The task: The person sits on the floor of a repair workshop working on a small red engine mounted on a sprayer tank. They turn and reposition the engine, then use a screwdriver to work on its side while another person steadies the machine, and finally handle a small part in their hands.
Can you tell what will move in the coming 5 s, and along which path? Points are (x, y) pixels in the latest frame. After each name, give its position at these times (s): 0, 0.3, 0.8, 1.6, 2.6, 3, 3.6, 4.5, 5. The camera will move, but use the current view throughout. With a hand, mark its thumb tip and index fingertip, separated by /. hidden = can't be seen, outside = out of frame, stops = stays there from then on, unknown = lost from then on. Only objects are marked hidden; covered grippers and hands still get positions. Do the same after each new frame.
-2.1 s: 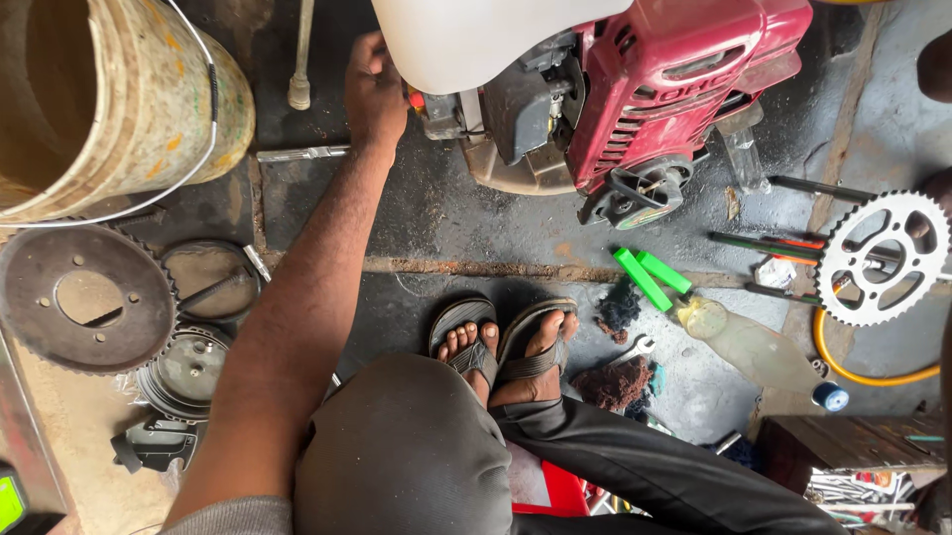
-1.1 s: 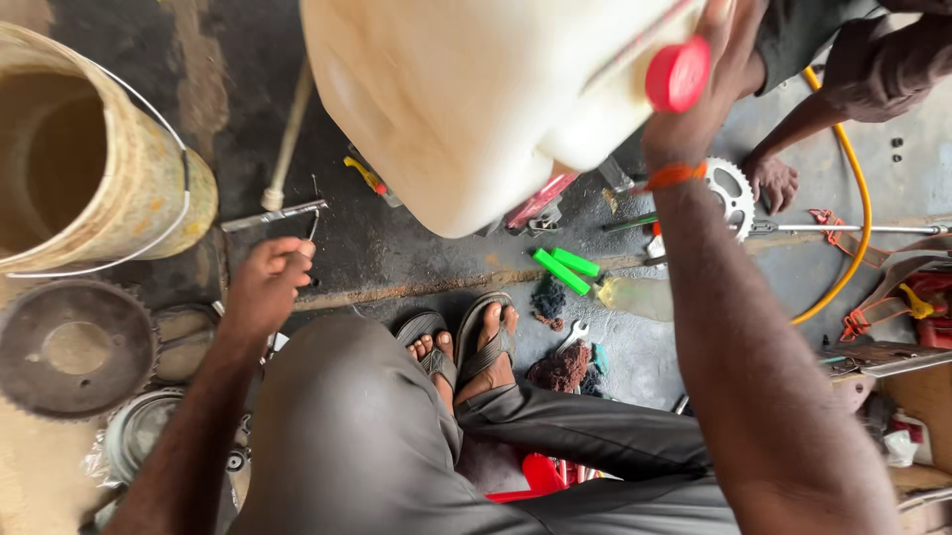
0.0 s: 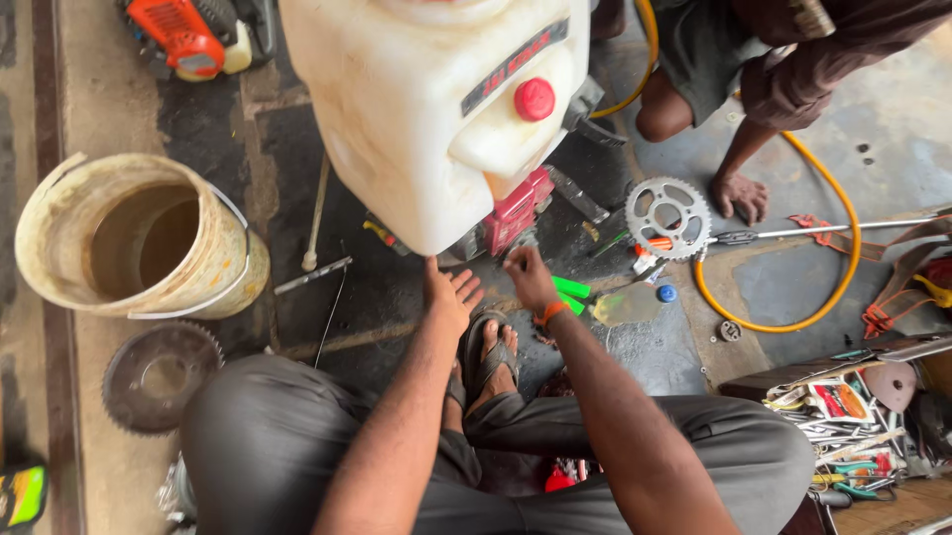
left hand: (422, 240)/(449, 265) (427, 228)/(464, 238) (424, 225)/(447, 236) (434, 234)/(457, 237) (433, 231)/(464, 236) (428, 273)/(467, 269) (559, 325)/(562, 313) (558, 338)/(552, 300) (535, 259)/(559, 283)
right hand: (493, 248)/(503, 241) (500, 274)/(508, 278) (485, 315)/(498, 309) (758, 447)/(773, 446) (767, 451)/(778, 458) (761, 455)/(773, 462) (682, 404)/(708, 406) (679, 405)/(702, 405) (532, 382)/(570, 338)

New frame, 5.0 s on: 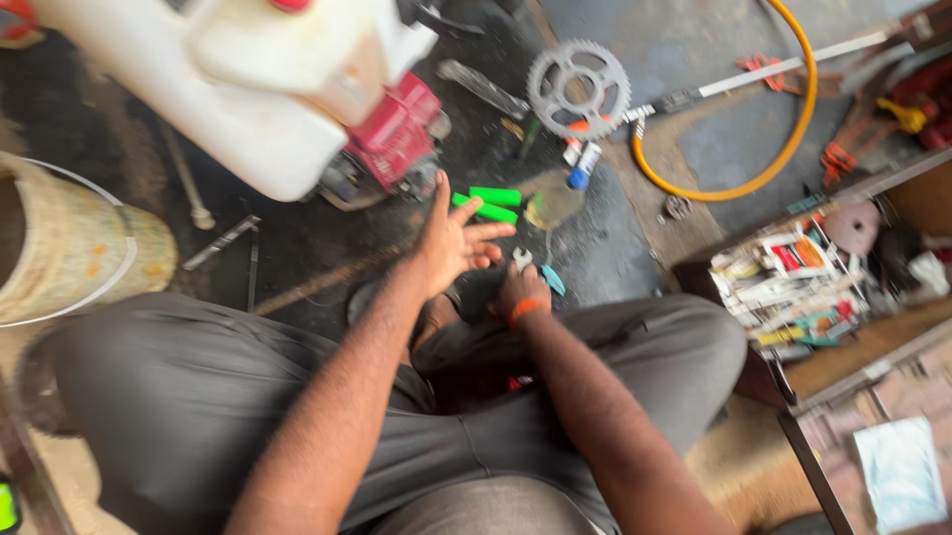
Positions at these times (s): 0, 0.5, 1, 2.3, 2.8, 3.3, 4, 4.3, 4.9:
white sprayer tank with red engine: (260, 74) (260, 74) (260, 74) (260, 74) (260, 74) (260, 74) (260, 74) (260, 74) outside
clear plastic bottle with blue cap: (555, 199) (555, 199) (555, 199) (641, 184) (758, 146) (760, 151) (767, 143) stops
reddish-brown rag: (509, 278) (499, 260) hidden (501, 280) stops
left hand: (437, 172)/(485, 195) (482, 185)/(513, 227) (548, 248)/(523, 185) unknown
right hand: (480, 304)/(513, 251) (495, 232)/(475, 237) (553, 183)/(523, 188) (687, 160)/(705, 151) (784, 136)/(813, 125) (791, 135)/(827, 140) (896, 90)/outside unknown

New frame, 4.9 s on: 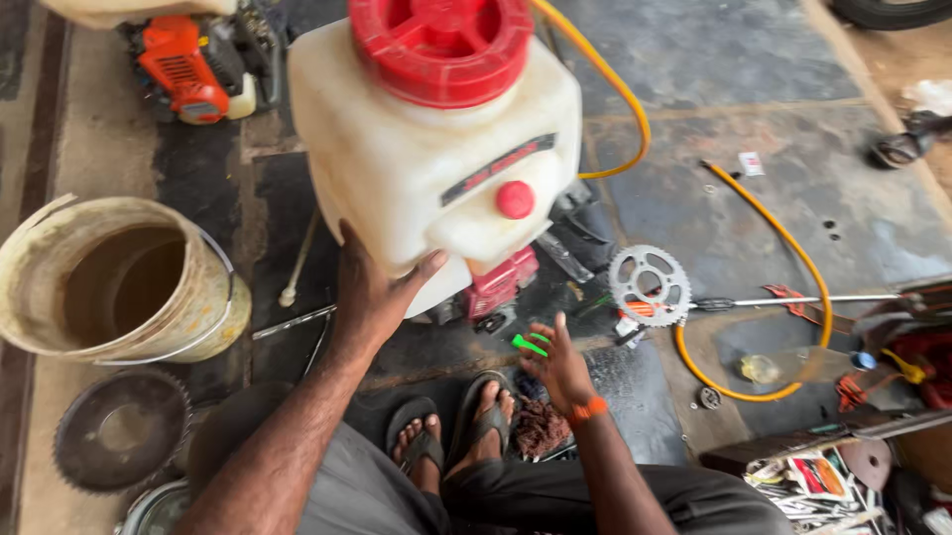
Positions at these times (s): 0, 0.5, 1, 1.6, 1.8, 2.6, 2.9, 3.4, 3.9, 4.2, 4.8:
white sprayer tank with red engine: (443, 163) (469, 168) (483, 160) (476, 214) (471, 220) (459, 210) (444, 195) stops
left hand: (445, 260)/(378, 207) (457, 265)/(344, 223) (457, 242)/(341, 198) (378, 142)/(327, 155) (358, 137)/(339, 159) (361, 147)/(322, 140) (436, 230)/(394, 206) (428, 247)/(432, 230) (444, 245)/(425, 221) (443, 244)/(425, 221) (431, 246)/(430, 236)
right hand: (563, 323)/(533, 329) (553, 293)/(512, 308) (550, 292)/(507, 291) (605, 329)/(575, 331) (596, 329)/(572, 330) (554, 317)/(560, 302) (539, 408)/(549, 419) (519, 435)/(526, 423) (522, 425)/(531, 414) (521, 426)/(530, 415) (614, 361)/(568, 344)

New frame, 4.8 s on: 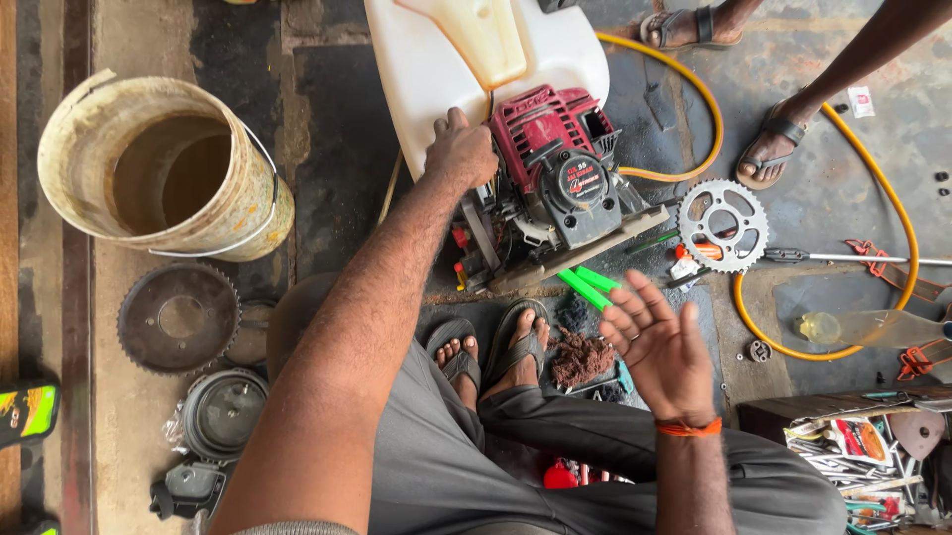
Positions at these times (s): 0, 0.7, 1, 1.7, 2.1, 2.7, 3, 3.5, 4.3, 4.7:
left hand: (484, 162)/(482, 151) (491, 169)/(490, 159) (497, 161)/(491, 155) (504, 173)/(490, 160) (501, 171)/(494, 160) (503, 168)/(502, 168) (503, 164)/(504, 161) (504, 162)/(505, 158) (506, 165)/(507, 155) (502, 170)/(497, 151)
right hand: (676, 303)/(623, 280) (513, 292)/(513, 276) (521, 270)/(521, 259) (507, 187)/(498, 189) (510, 184)/(502, 187) (512, 188)/(510, 194) (511, 195)/(511, 200) (515, 194)/(520, 200) (515, 194)/(520, 200) (509, 192)/(513, 197)

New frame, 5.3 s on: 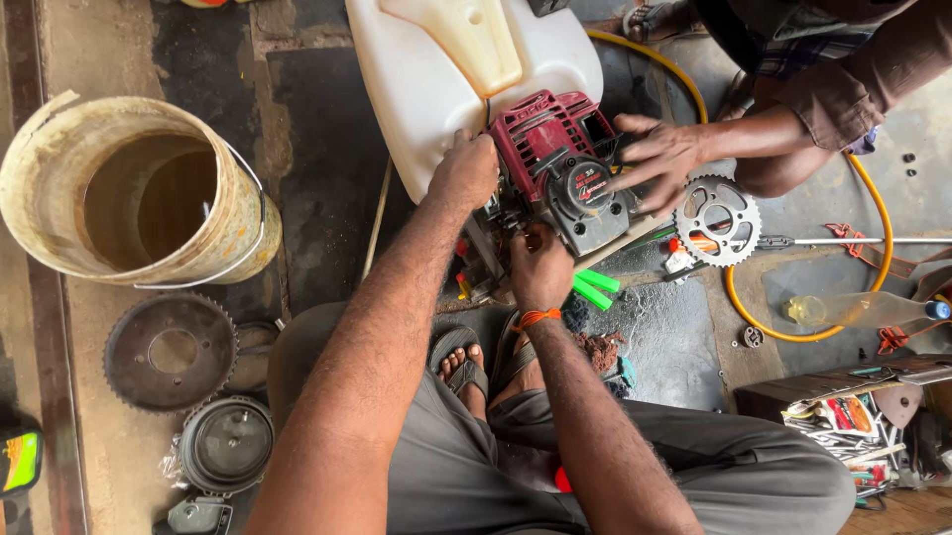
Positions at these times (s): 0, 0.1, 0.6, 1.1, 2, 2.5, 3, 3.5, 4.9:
left hand: (492, 168)/(492, 159) (494, 166)/(492, 157) (503, 120)/(488, 109) (525, 123)/(512, 123) (525, 106)/(557, 123) (525, 94)/(539, 117) (545, 125)/(522, 120) (542, 149)/(510, 137) (546, 137)/(510, 124)
right hand: (518, 234)/(527, 230) (519, 237)/(532, 231) (519, 236)/(532, 230) (511, 244)/(521, 240) (500, 254)/(507, 250) (505, 254)/(514, 247) (521, 240)/(528, 232) (506, 251)/(515, 241) (523, 217)/(521, 206)

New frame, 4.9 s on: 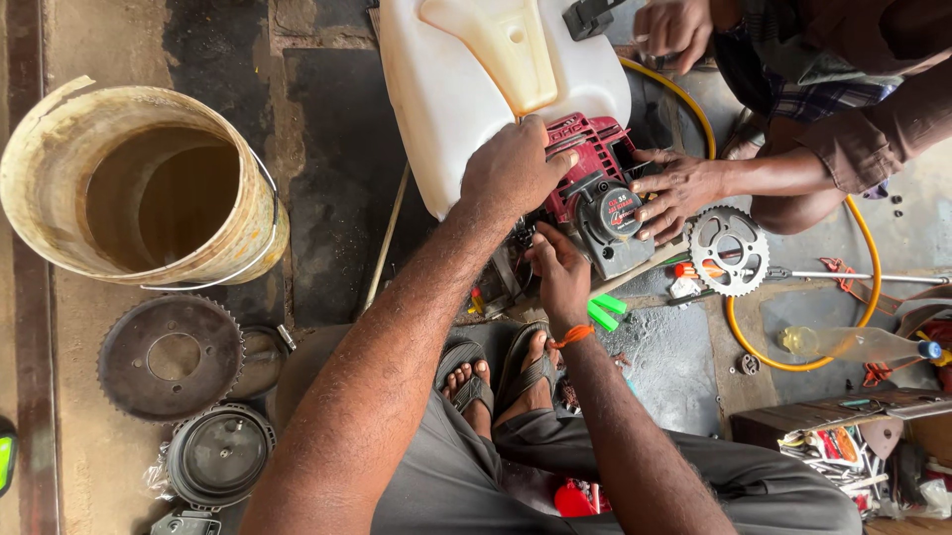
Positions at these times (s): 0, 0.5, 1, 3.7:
left hand: (574, 159)/(537, 143) (564, 169)/(529, 153) (554, 178)/(522, 167) unknown
right hand: (539, 235)/(536, 223) (520, 228)/(516, 218) (500, 244)/(524, 225) outside

